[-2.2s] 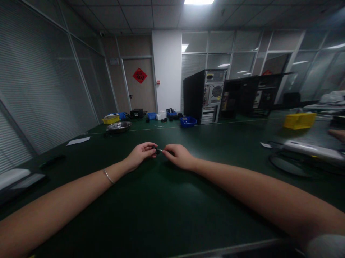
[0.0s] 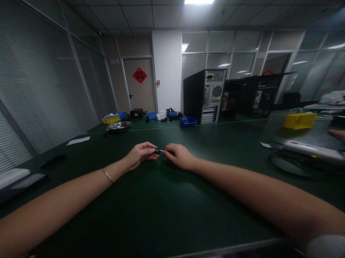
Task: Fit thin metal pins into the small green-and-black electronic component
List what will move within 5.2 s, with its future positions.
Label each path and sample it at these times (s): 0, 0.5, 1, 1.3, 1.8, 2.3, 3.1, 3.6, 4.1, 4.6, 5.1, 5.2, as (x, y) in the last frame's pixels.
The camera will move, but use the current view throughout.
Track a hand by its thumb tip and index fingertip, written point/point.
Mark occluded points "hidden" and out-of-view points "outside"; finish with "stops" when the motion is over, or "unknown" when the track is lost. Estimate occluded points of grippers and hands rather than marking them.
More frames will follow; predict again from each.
small green-and-black electronic component: (157, 151) (157, 152) (157, 152) (155, 150) (155, 145) (157, 150) (157, 149) (158, 150) (157, 152) (157, 152) (157, 150) (157, 149)

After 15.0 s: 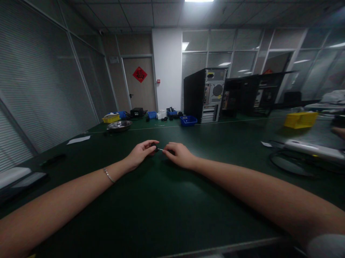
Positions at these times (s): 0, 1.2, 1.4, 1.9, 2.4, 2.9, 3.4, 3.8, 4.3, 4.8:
small green-and-black electronic component: (155, 147) (158, 148) (157, 150) (160, 151) (160, 151) (157, 151) (157, 159) (155, 155) (155, 157) (155, 151)
left hand: (156, 148)/(158, 143) (157, 149)/(161, 146) (159, 152)/(162, 148) (158, 151)/(163, 148) (158, 151)/(162, 147) (157, 147)/(161, 149) (163, 160)/(165, 165) (163, 159)/(161, 158) (160, 165)/(160, 157) (156, 157)/(158, 147)
right hand: (164, 152)/(163, 155) (165, 152)/(165, 154) (165, 152)/(165, 154) (164, 153)/(164, 154) (165, 152)/(164, 155) (165, 150)/(165, 153) (164, 150)/(164, 154) (165, 151)/(165, 154) (165, 152)/(165, 153) (162, 164)/(164, 157)

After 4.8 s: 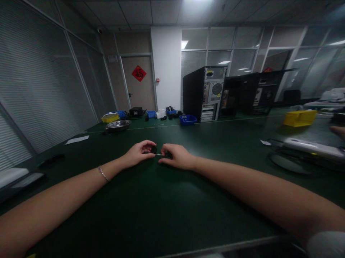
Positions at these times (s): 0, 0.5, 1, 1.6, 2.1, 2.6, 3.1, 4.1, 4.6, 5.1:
thin metal pin tool with dark handle: (162, 155) (163, 158) (162, 158) (162, 158) (166, 150) (166, 149) (166, 151) (166, 152) (168, 150) (169, 148)
right hand: (161, 163)/(163, 156) (161, 165)/(163, 159) (162, 166)/(162, 160) (162, 166)/(162, 159) (162, 156)/(164, 151) (161, 154)/(164, 150) (162, 156)/(163, 152) (163, 156)/(163, 154) (161, 158)/(162, 156) (162, 151)/(165, 149)

